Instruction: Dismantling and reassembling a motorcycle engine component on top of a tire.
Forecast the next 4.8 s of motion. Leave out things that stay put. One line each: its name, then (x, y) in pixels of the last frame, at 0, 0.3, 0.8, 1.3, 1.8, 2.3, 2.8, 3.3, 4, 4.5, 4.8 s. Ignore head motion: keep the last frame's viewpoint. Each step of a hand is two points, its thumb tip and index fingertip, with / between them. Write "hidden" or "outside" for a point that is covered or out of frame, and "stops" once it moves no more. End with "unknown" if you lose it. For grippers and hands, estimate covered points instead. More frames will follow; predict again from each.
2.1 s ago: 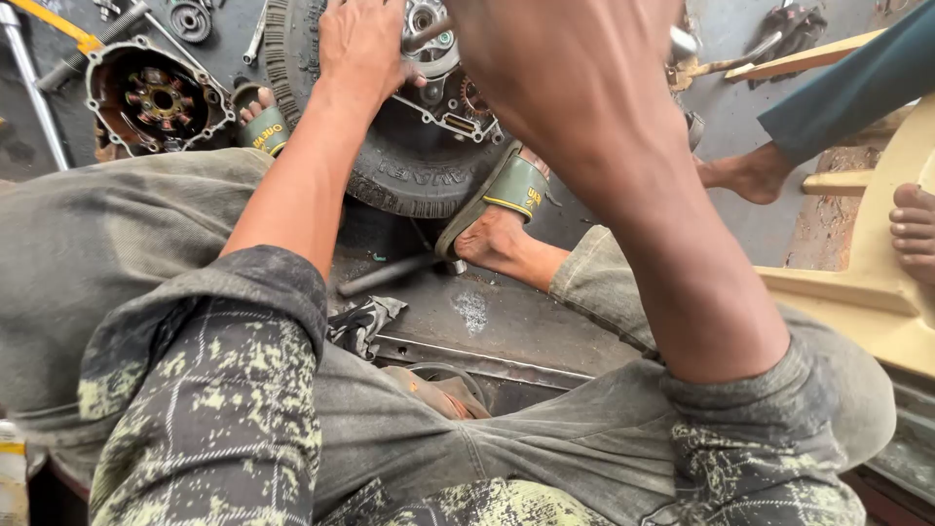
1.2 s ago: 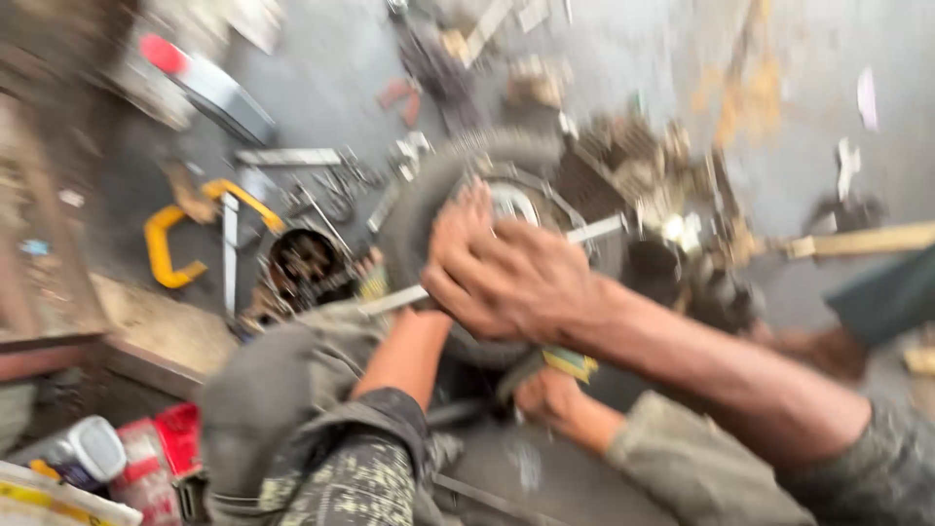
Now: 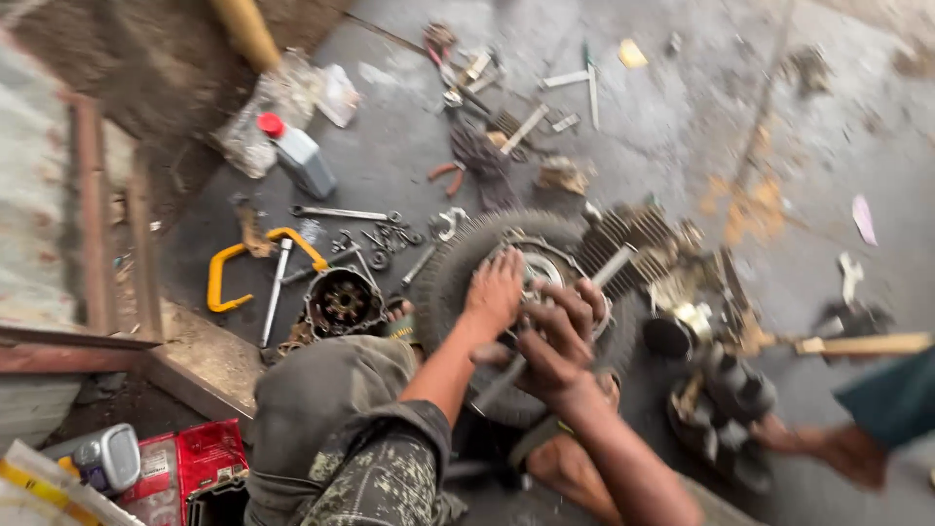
steel T-handle socket wrench: (555, 327) (581, 326) (587, 314) (588, 362) (574, 350) (591, 347) (606, 321) (582, 296) (609, 308) (682, 398) (536, 319)
left hand: (514, 294)/(517, 251) (522, 316)/(522, 250) (517, 309)/(519, 245) (527, 328)/(521, 261) (527, 320)/(523, 259) (528, 328)/(524, 261) (532, 328)/(525, 260) (529, 320)/(527, 258) (455, 153)/(482, 140) (380, 199)/(408, 209) (419, 196)/(449, 226)
right hand: (472, 354)/(522, 339) (523, 354)/(541, 331) (537, 353)/(544, 318) (596, 367)/(554, 358) (587, 357)/(582, 298) (613, 337)/(595, 295) (609, 302)/(583, 311) (575, 251)/(585, 222) (615, 269)/(623, 256) (686, 344)/(664, 307) (557, 328)/(542, 319)

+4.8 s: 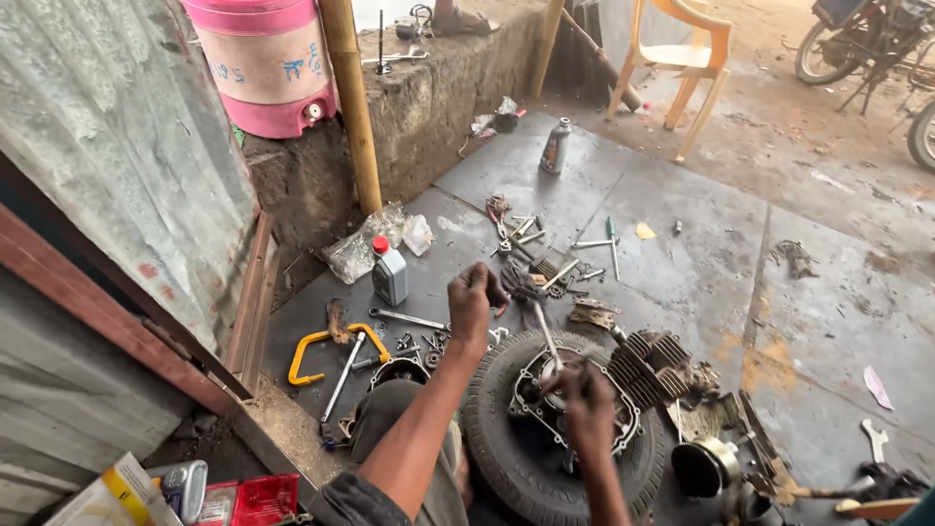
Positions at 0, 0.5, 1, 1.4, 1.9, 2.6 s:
steel T-handle socket wrench: (557, 362) (528, 235) hidden hidden hidden hidden
round silver clutch assembly: (552, 378) (552, 378) (552, 378) (552, 378) (552, 378) (579, 368)
left hand: (479, 262)/(496, 283) (429, 250)/(445, 248) (507, 258)/(517, 265) (550, 296)/(556, 315) (576, 360)/(576, 346) (569, 401)/(572, 343)
right hand: (573, 368)/(561, 365) (551, 235)/(561, 213) (646, 315)/(652, 289) (684, 485)/(680, 450) (653, 488)/(652, 456) (637, 482)/(636, 455)

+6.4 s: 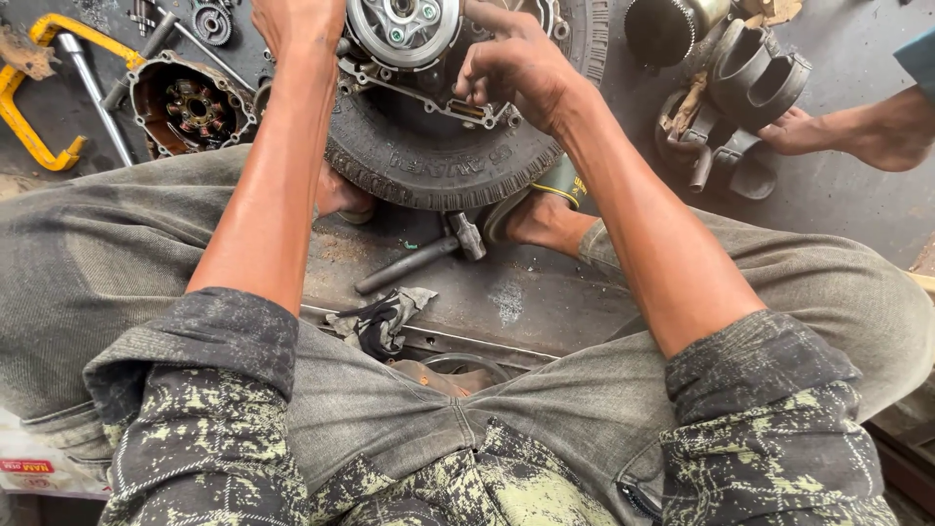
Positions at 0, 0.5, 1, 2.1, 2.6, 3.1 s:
right hand: (477, 66)/outside (471, 58)/(443, 5) (458, 69)/(442, 6) (458, 53)/(441, 18) (442, 76)/(439, 42) (447, 92)/(464, 3)

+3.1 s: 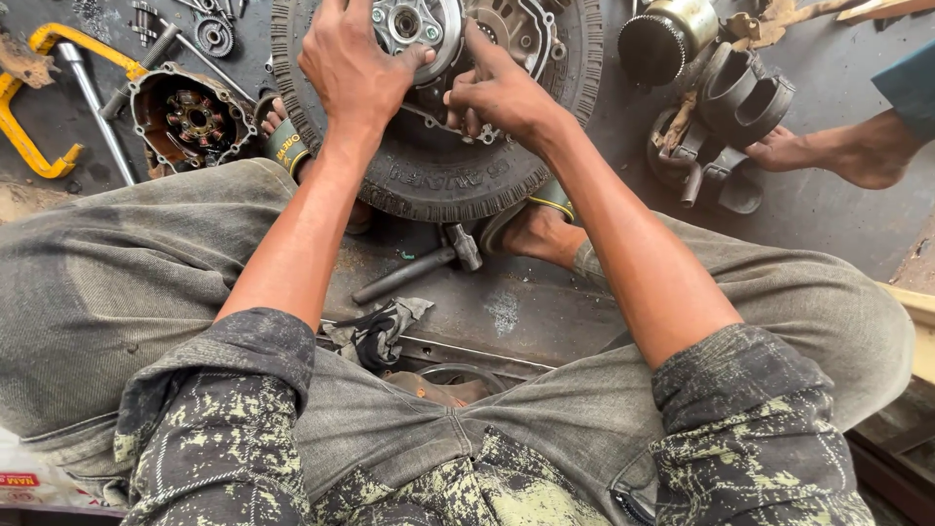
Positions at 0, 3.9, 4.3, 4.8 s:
round silver clutch assembly: (408, 23) hidden (472, 10) (471, 6)
right hand: (453, 98)/(472, 11) (501, 71)/(505, 62) (513, 72)/(519, 61) (519, 67)/(524, 55)

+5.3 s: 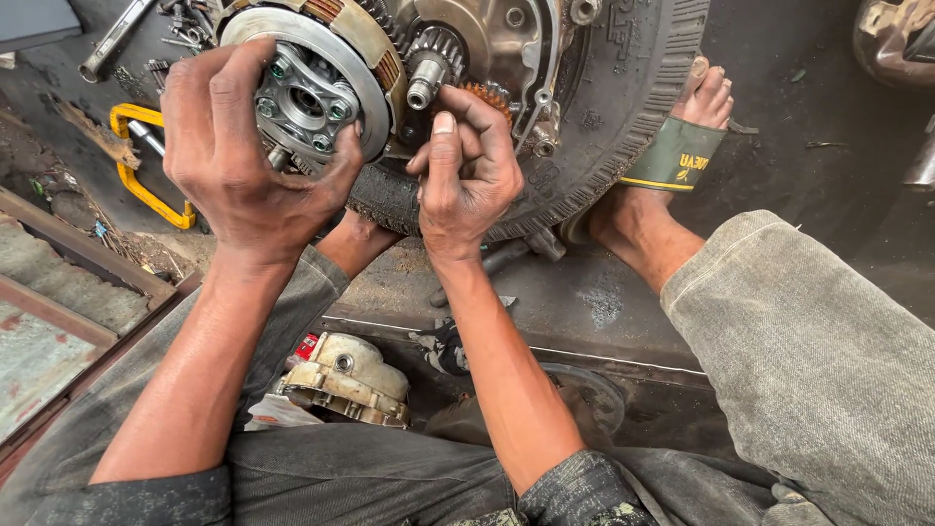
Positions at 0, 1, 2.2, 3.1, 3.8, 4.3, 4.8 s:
round silver clutch assembly: (308, 94) (302, 94) (306, 135) (306, 135) (339, 131) (338, 100) hidden
left hand: (325, 131)/(265, 58) (322, 124)/(260, 54) (215, 139)/(222, 105) (218, 160)/(203, 145) (301, 146)/(284, 137) (387, 184)/(378, 144) (336, 260)/(334, 197)
right hand: (446, 118)/(447, 92) (435, 120)/(440, 94) (422, 130)/(425, 107) (431, 170)/(440, 164) (375, 141)/(383, 129) (384, 81)/(395, 54) (411, 2)/outside

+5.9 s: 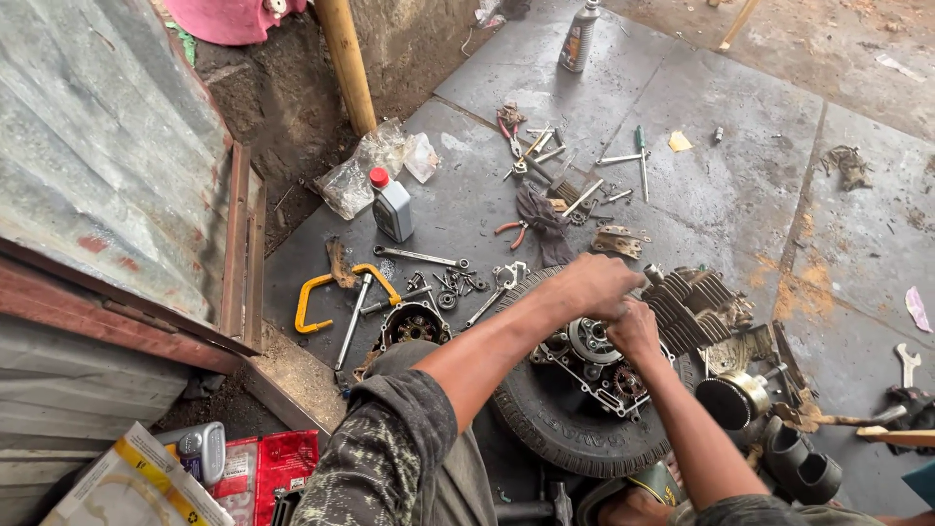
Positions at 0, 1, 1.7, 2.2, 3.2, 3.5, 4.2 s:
left hand: (621, 305)/(636, 287) (607, 312)/(615, 291) (605, 316)/(611, 294) (606, 315)/(617, 290) (599, 319)/(611, 294) (598, 318)/(605, 293) (578, 321)/(583, 302)

